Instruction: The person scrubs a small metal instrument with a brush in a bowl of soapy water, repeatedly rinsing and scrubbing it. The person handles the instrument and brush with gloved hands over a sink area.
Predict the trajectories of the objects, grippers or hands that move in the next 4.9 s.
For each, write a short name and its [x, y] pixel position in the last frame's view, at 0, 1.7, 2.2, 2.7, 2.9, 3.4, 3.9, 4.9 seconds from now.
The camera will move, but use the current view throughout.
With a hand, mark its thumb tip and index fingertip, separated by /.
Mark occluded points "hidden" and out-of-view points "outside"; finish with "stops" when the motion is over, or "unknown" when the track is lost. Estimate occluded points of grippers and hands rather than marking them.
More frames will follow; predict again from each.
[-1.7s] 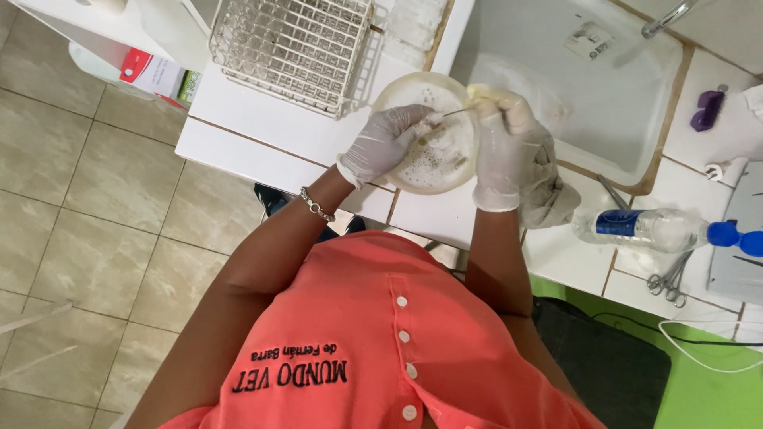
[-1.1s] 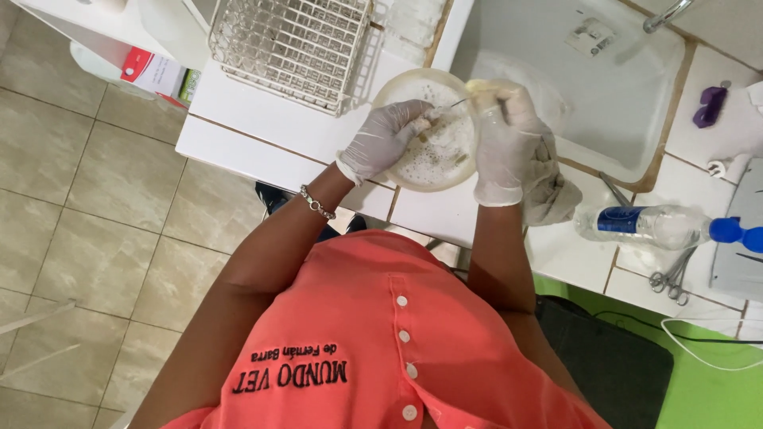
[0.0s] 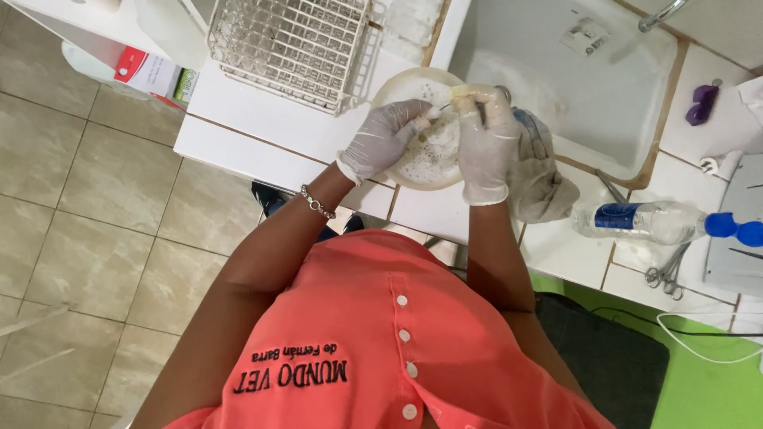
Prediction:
wire test tube brush: [436, 111] [440, 95] stops
small pale sponge: hidden hidden [449, 103] [446, 110] [460, 115] hidden hidden [447, 94]
left hand: [422, 120]/[433, 109] [412, 111]/[424, 95] [426, 126]/[435, 112] [437, 143]/[436, 124] [428, 159]/[428, 143] [429, 138]/[435, 137] [452, 116]/[412, 123] [420, 112]/[423, 102]
right hand: [460, 96]/[460, 93] [439, 141]/[432, 138] [438, 101]/[445, 89] [448, 103]/[448, 104] [456, 107]/[458, 102] [445, 130]/[441, 135] [501, 139]/[474, 162] [438, 92]/[441, 82]

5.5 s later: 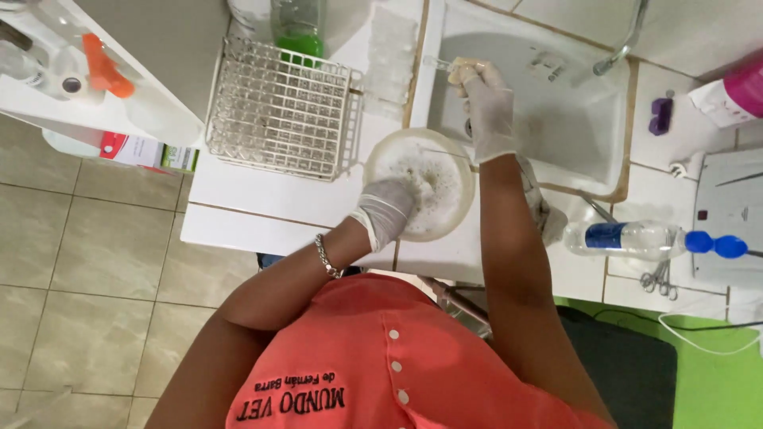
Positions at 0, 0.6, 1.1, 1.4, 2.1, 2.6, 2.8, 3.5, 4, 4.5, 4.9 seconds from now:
wire test tube brush: [429, 149] [429, 149] [429, 149] [451, 166] [488, 181] [489, 188] [486, 187] [478, 197] [466, 201] [458, 173] [465, 175]
small pale sponge: [460, 72] [422, 31] [461, 97] hidden hidden hidden hidden hidden hidden hidden hidden
clear glass test tube: [439, 63] [407, 34] hidden hidden hidden hidden hidden hidden hidden hidden hidden
clear glass test tube: hidden hidden hidden hidden [447, 193] [454, 205] [452, 205] [455, 218] [445, 210] [430, 193] [428, 197]
left hand: [395, 216]/[397, 212] [417, 231]/[421, 220] [425, 202]/[423, 203] [429, 194]/[423, 201] [453, 205]/[452, 192] [470, 207]/[460, 192] [470, 211]/[462, 194] [461, 218]/[466, 206] [446, 210]/[456, 200] [429, 203]/[437, 181] [431, 197]/[430, 180]
right hand: [462, 73]/[454, 67] [422, 34]/[413, 27] [457, 99]/[448, 89] [485, 179]/[481, 169] [543, 189]/[544, 188] [561, 193]/[564, 193] [564, 189]/[564, 190] [525, 177]/[525, 173] [500, 189]/[497, 185] [503, 173]/[507, 163] [433, 215]/[444, 201]

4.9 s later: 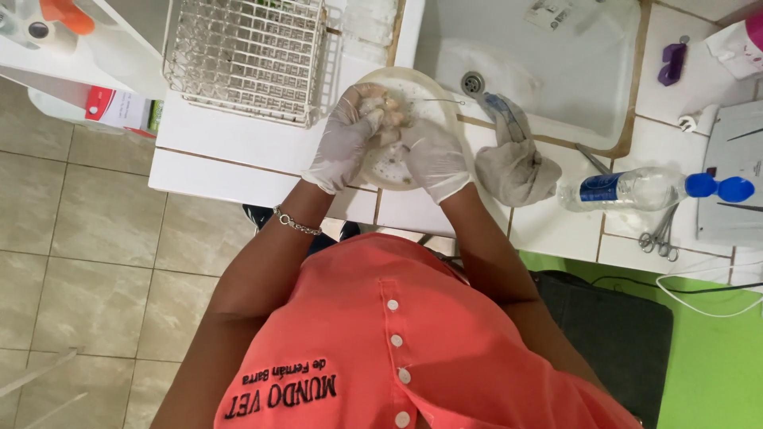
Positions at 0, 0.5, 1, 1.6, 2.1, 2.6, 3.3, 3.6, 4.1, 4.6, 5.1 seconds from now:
wire test tube brush: [420, 100] [420, 100] [420, 100] [420, 100] [420, 100] [420, 100] [420, 100] [420, 100] [420, 100] [428, 110] [446, 112]
small pale sponge: hidden [396, 125] [403, 105] [422, 118] [410, 112] [447, 104] outside outside outside hidden hidden
clear glass test tube: [380, 112] [383, 120] [391, 119] [399, 108] [399, 119] [439, 98] outside outside hidden hidden hidden
clear glass test tube: hidden hidden hidden hidden hidden hidden hidden hidden hidden [387, 110] [399, 126]
left hand: [383, 112]/[383, 92] [387, 119]/[389, 90] [403, 140]/[402, 93] [393, 108]/[383, 101] [401, 120]/[406, 110] [395, 135]/[398, 130] [384, 159]/[385, 166] [378, 162]/[387, 148] [405, 131]/[406, 122] [387, 103]/[391, 99] [386, 135]/[392, 92]
right hand: [393, 148]/[408, 137] [395, 135]/[389, 119] [399, 107]/[403, 106] [424, 112]/[419, 95] [407, 116]/[414, 116] [437, 104]/[439, 91] outside outside [414, 0]/[412, 2] [448, 112]/[451, 103] [493, 97]/[495, 86]

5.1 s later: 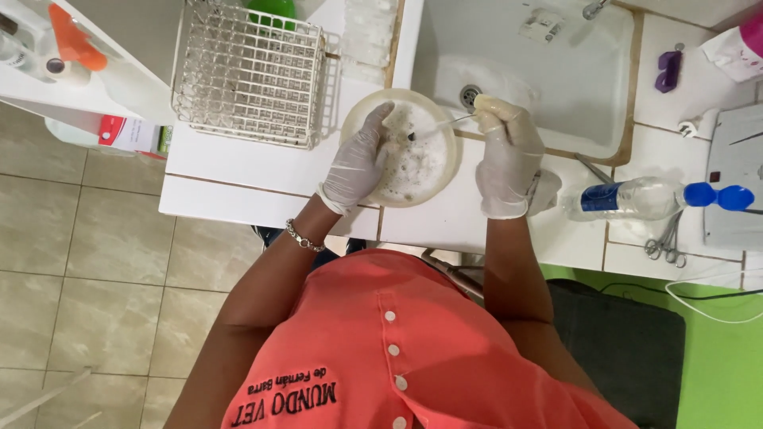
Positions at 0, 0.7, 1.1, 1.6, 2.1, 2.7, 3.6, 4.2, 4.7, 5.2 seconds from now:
wire test tube brush: [439, 126] [399, 142] [421, 132] [400, 143] [416, 114] [419, 123] stops
small pale sponge: hidden hidden hidden hidden hidden hidden [442, 113] [418, 134] [427, 104] outside
clear glass test tube: [395, 141] [389, 147] [388, 152] [388, 153] [386, 134] [379, 129] [398, 127] [401, 134] [414, 99] outside
left hand: [383, 150]/[386, 108] [389, 156]/[399, 115] [388, 158]/[394, 115] [387, 158]/[393, 114] [390, 148]/[397, 140] [380, 123]/[376, 112] [388, 128]/[390, 126] [393, 134]/[399, 130] [388, 164]/[389, 158] [405, 147]/[383, 174]
right hand: [484, 110]/[485, 100] [405, 137]/[403, 133] [458, 113]/[453, 104] [419, 127]/[414, 121] [450, 105]/[448, 96] [417, 160]/[424, 151] [438, 105]/[433, 108] [415, 130]/[418, 127] [415, 107]/[418, 99] outside

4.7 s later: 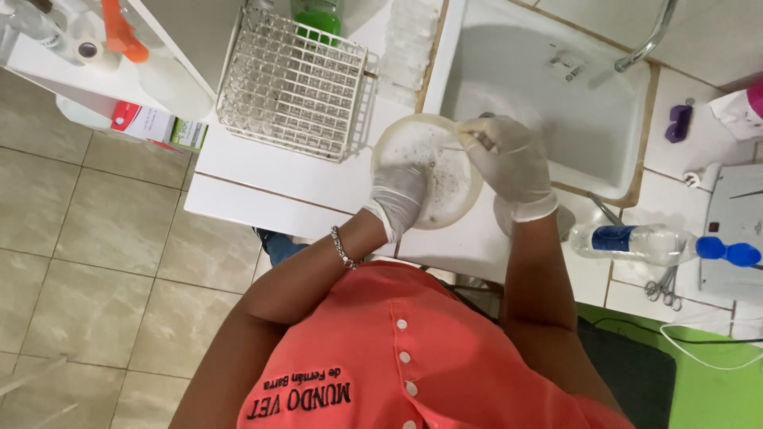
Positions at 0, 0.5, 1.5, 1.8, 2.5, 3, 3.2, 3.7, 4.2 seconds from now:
wire test tube brush: [444, 148] [444, 148] [444, 148] [458, 153] [487, 156] [484, 154] [468, 152] [465, 164] [464, 163]
small pale sponge: [470, 135] [443, 6] [500, 141] hidden hidden hidden hidden hidden hidden
clear glass test tube: [458, 129] [425, 5] hidden hidden hidden hidden hidden hidden hidden
clear glass test tube: hidden hidden hidden [449, 169] [443, 155] [440, 155] [432, 153] [437, 173] [436, 171]
left hand: [414, 183]/[415, 178] [430, 168]/[404, 191] [434, 183]/[436, 162] [439, 173]/[446, 152] [431, 155]/[435, 137] [433, 152]/[438, 138] [431, 152]/[438, 140] [446, 169]/[451, 160] [440, 170]/[449, 166]
right hand: [458, 136]/[461, 128] [445, 11]/outside [485, 146]/[483, 133] [501, 163]/[498, 151] [542, 159]/[543, 149] [540, 156]/[539, 143] [521, 151]/[518, 149] [506, 146]/[504, 141] [510, 153]/[502, 145]

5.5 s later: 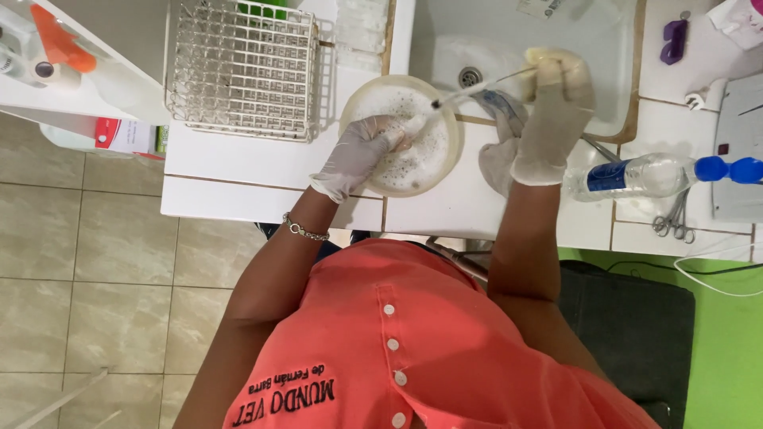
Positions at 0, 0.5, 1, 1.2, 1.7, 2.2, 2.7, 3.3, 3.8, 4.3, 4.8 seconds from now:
wire test tube brush: [477, 87] [428, 110] [423, 101] stops
small pale sponge: hidden hidden [409, 128] [415, 114] [424, 120] [406, 123] [425, 124] [419, 135] [429, 133] [419, 124] outside
clear glass test tube: [410, 126] [389, 107] [392, 97] [401, 111] [403, 117] [395, 129] [399, 131] [402, 133] [411, 120] [399, 113] outside
left hand: [404, 132]/[415, 119] [388, 123]/[394, 108] [390, 111]/[395, 103] [403, 118]/[405, 111] [399, 114]/[400, 108] [405, 135]/[406, 115] [391, 135]/[391, 137] [401, 139]/[404, 130] [405, 115]/[423, 101] [398, 115]/[404, 94] [380, 164]/[386, 166]
right hand: [536, 67]/[527, 58] [433, 119]/[447, 88] [408, 149]/[415, 140] [410, 118]/[407, 101] [427, 117]/[429, 110] [401, 121]/[404, 117] [422, 131]/[423, 122] [421, 141]/[420, 129] [435, 138]/[421, 123] [424, 130]/[418, 116] outside

